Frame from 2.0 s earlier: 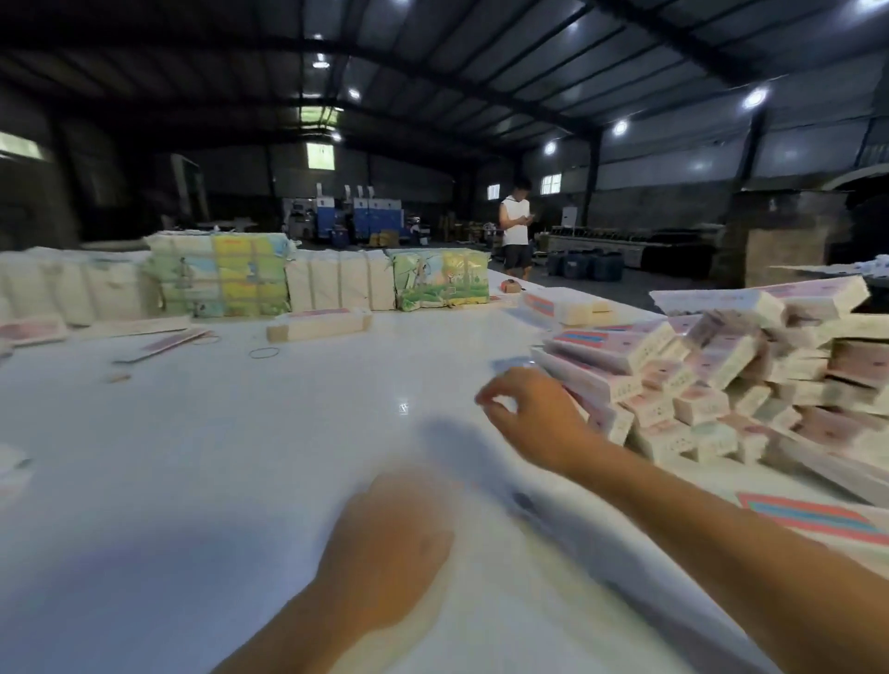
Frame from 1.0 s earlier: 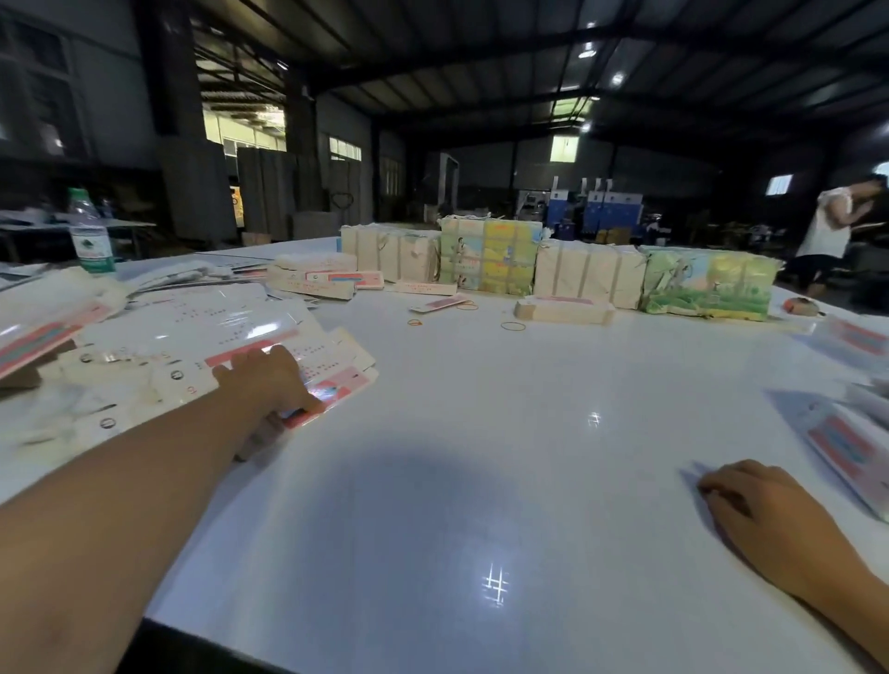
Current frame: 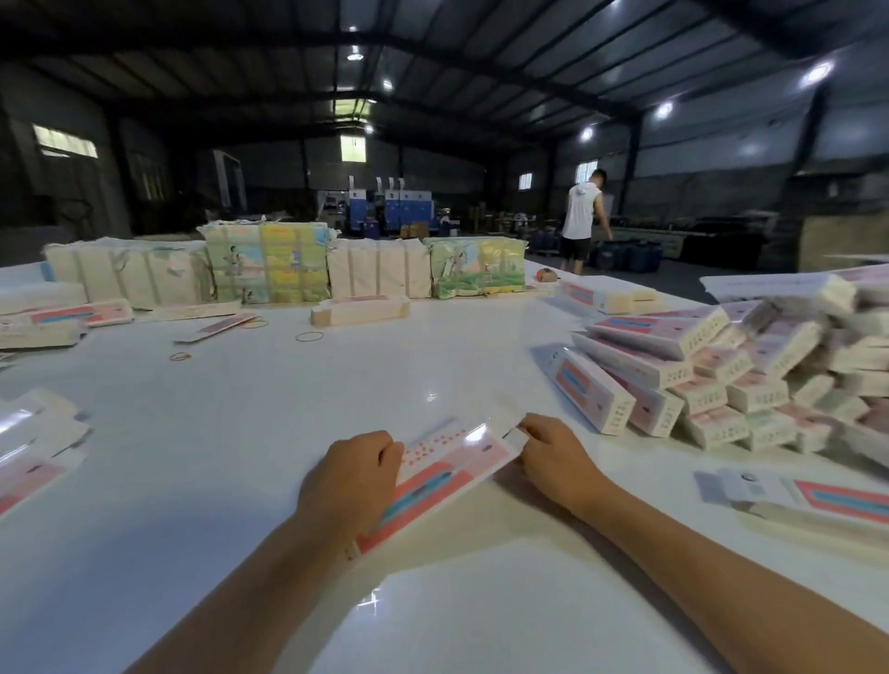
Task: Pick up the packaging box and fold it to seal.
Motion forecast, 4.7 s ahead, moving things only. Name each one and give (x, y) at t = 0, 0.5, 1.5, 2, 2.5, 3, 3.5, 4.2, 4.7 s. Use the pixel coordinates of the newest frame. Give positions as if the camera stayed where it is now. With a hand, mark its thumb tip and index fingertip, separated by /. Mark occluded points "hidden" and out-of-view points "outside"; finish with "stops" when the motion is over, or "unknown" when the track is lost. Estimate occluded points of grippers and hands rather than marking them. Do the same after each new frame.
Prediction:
pink and white packaging box: (414, 491) (438, 479) (424, 457) (432, 465) (444, 452) (442, 464) (440, 461) (444, 470) (435, 457)
left hand: (399, 438)/(388, 467) (491, 506)/(444, 430) (476, 476)/(418, 431) (478, 482)/(420, 436) (497, 463)/(431, 434) (497, 483)/(440, 430) (491, 474)/(437, 427) (491, 479)/(440, 429) (484, 459)/(427, 420)
right hand: (507, 433)/(496, 450) (514, 430)/(509, 450) (505, 417)/(494, 428) (505, 422)/(489, 428) (513, 393)/(520, 362) (507, 410)/(500, 436) (525, 399)/(493, 394) (499, 419)/(486, 395) (471, 439)/(499, 369)

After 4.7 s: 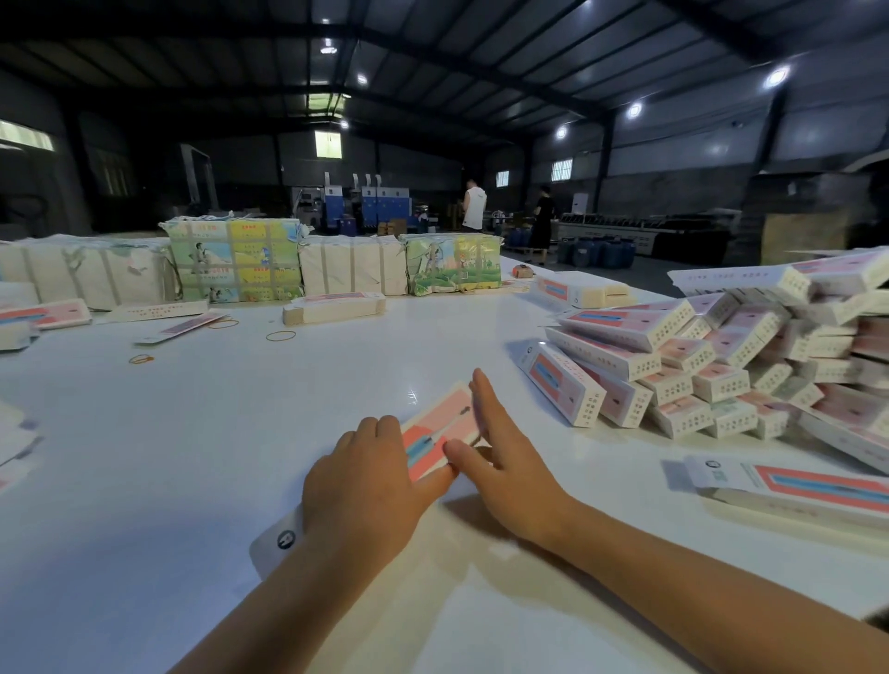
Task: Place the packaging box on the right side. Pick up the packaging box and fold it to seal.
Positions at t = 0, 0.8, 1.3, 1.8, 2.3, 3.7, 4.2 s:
pink and white packaging box: (406, 456) (393, 459) (703, 182) (723, 272) stops
pink and white packaging box: outside outside outside outside outside (314, 486) (361, 507)
left hand: (456, 456)/(398, 419) (430, 475)/(397, 408) unknown
right hand: (443, 436)/(470, 365) (447, 466)/(433, 396) (685, 234)/(693, 218) (790, 231)/(798, 190) (460, 447)/(457, 454) (462, 449)/(467, 463) (485, 441)/(465, 462)

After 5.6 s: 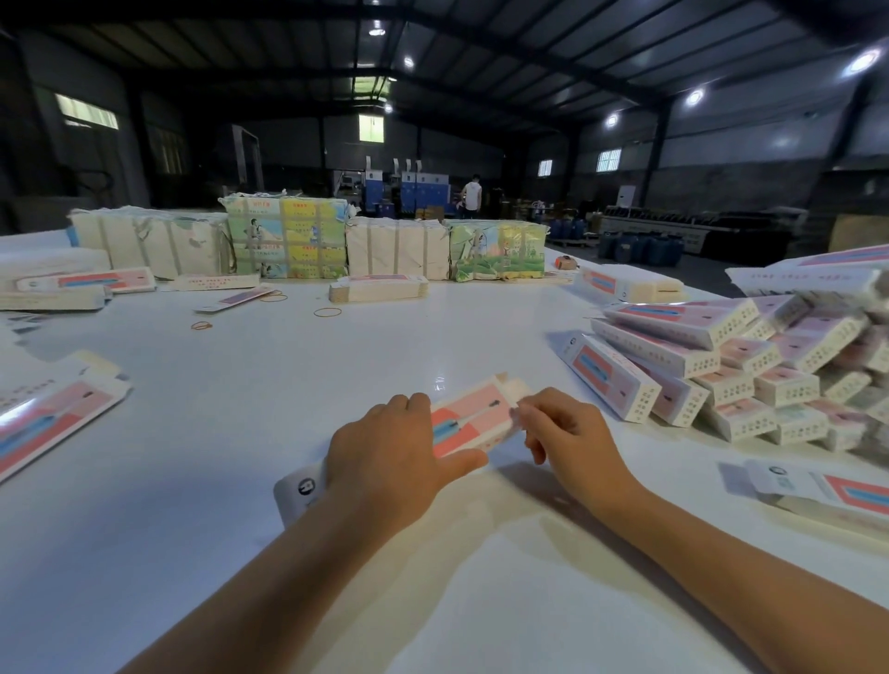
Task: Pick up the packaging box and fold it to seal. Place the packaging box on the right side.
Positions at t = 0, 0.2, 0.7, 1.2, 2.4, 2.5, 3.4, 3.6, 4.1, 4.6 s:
pink and white packaging box: (428, 436) (434, 441) (438, 445) (442, 446) (440, 446) (443, 446) (439, 438) (444, 436) (429, 447) (641, 243)
left hand: (484, 442)/(427, 412) (488, 451)/(433, 416) (491, 455)/(434, 422) (508, 457)/(447, 426) (507, 458)/(450, 412) (506, 460)/(451, 410) (495, 438)/(430, 406) (496, 434)/(431, 402) (485, 453)/(441, 399) (501, 475)/(492, 467)
right hand: (522, 408)/(515, 431) (523, 410)/(512, 376) (521, 416)/(497, 420) (521, 410)/(506, 406) (533, 399)/(509, 383) (533, 399)/(510, 379) (514, 396)/(498, 397) (516, 393)/(498, 392) (484, 470)/(467, 388) (607, 311)/(616, 287)

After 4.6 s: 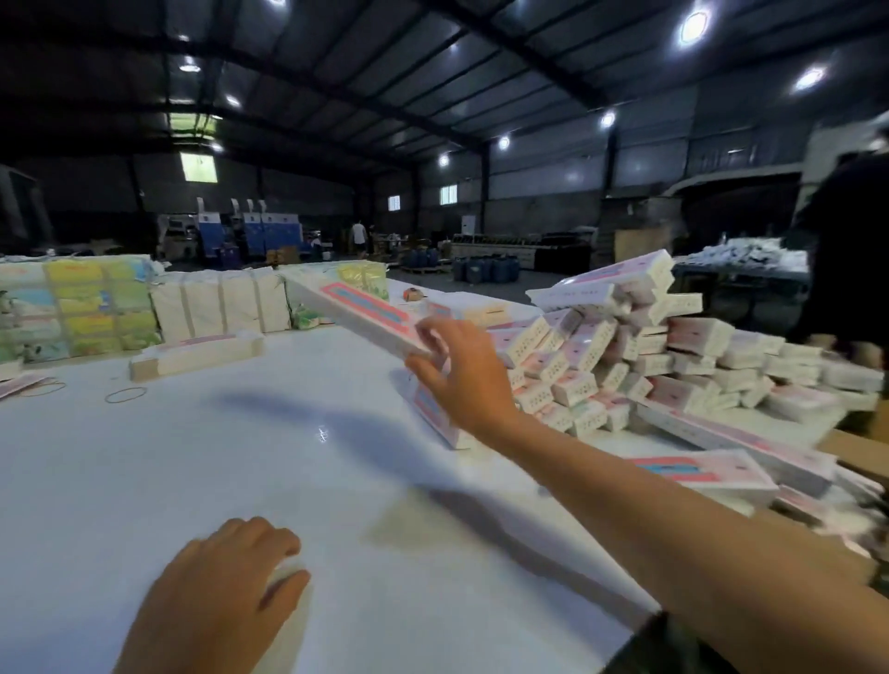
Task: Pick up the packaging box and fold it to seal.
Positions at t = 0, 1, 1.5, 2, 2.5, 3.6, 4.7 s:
pink and white packaging box: (364, 311) (439, 364) stops
pink and white packaging box: outside outside outside outside (122, 530) (266, 552) (253, 530)
left hand: (310, 561)/(313, 548) (306, 552)/(306, 542) outside outside (71, 470)/(60, 528) (302, 574)/(257, 486) (297, 526)/(240, 499)
right hand: (410, 354)/(416, 330) (331, 503)/(321, 502) (345, 510)/(339, 507) (345, 522)/(310, 530) (324, 508)/(323, 514) (349, 472)/(337, 494) (342, 468)/(328, 457)

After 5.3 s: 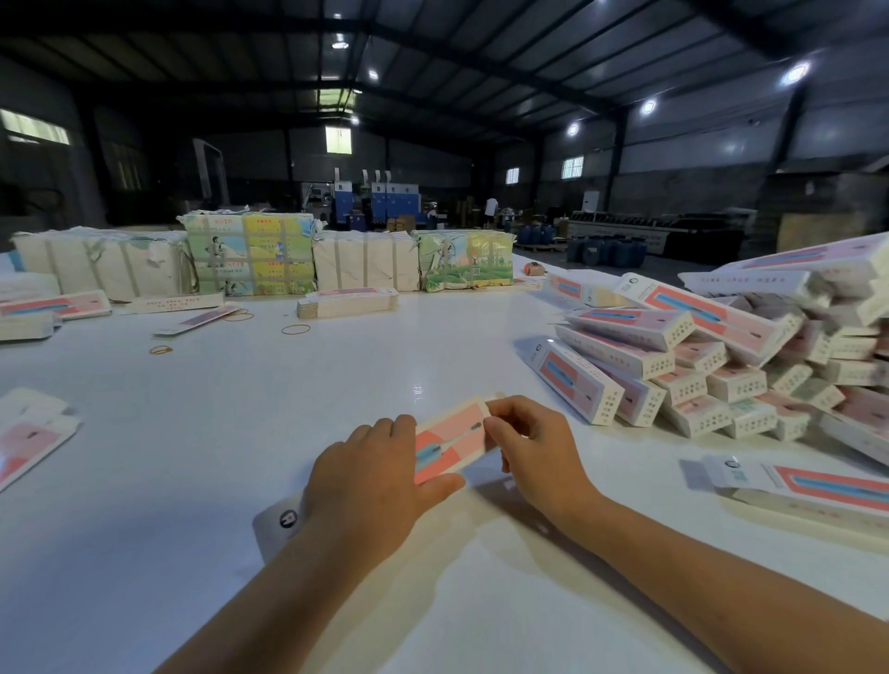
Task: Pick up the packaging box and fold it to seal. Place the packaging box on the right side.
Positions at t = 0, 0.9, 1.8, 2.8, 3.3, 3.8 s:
pink and white packaging box: (413, 460) (419, 455) (414, 459) (408, 457) (385, 459) (635, 220)
left hand: (462, 465)/(414, 421) (472, 477)/(425, 418) (470, 474)/(423, 413) (467, 448)/(417, 404) (437, 461)/(404, 405) (458, 485)/(445, 483)
right hand: (489, 415)/(474, 422) (485, 399)/(484, 383) (499, 397)/(465, 404) (477, 408)/(457, 395) (454, 464)/(446, 375) (655, 272)/(671, 263)

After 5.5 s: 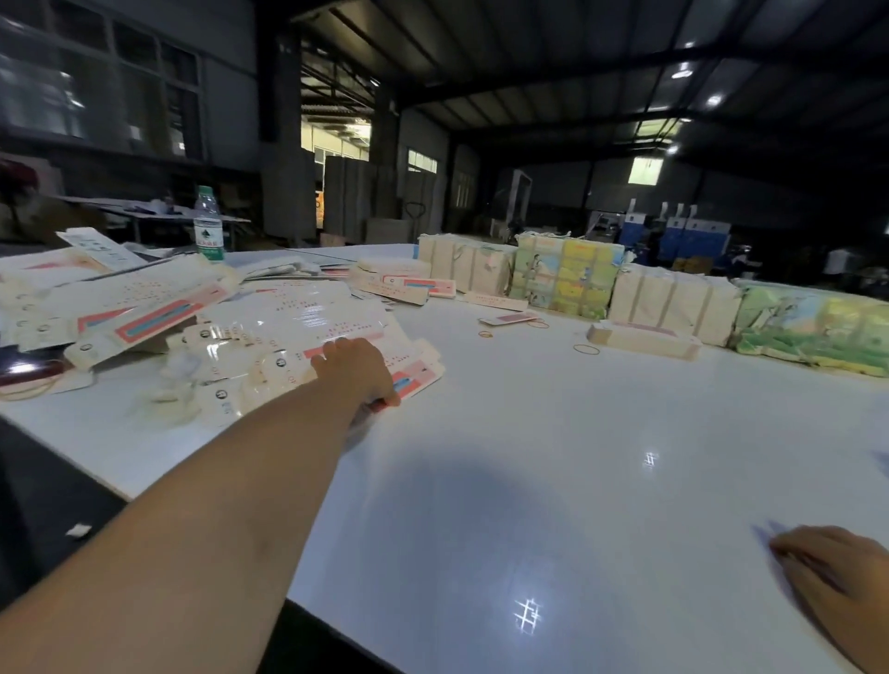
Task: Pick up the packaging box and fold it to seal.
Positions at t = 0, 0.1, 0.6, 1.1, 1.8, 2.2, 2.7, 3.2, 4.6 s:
pink and white packaging box: (381, 389) (383, 387) (710, 488) (777, 533) (774, 491) (809, 514) (824, 525) (826, 533) (830, 517)
left hand: (398, 404)/(356, 358) (395, 401)/(359, 352) (666, 424)/(653, 457) (678, 465)/(659, 496) (773, 531)/(699, 471) (789, 558)/(716, 490) (801, 571)/(726, 502) (815, 581)/(735, 503) (811, 554)/(725, 479)
right hand: (772, 564)/(740, 577) (806, 584)/(773, 567) (798, 560)/(784, 563) outside/(854, 531) outside (854, 517)/(888, 472) (868, 515)/(850, 516) (834, 512)/(825, 524) (881, 506)/(865, 468)

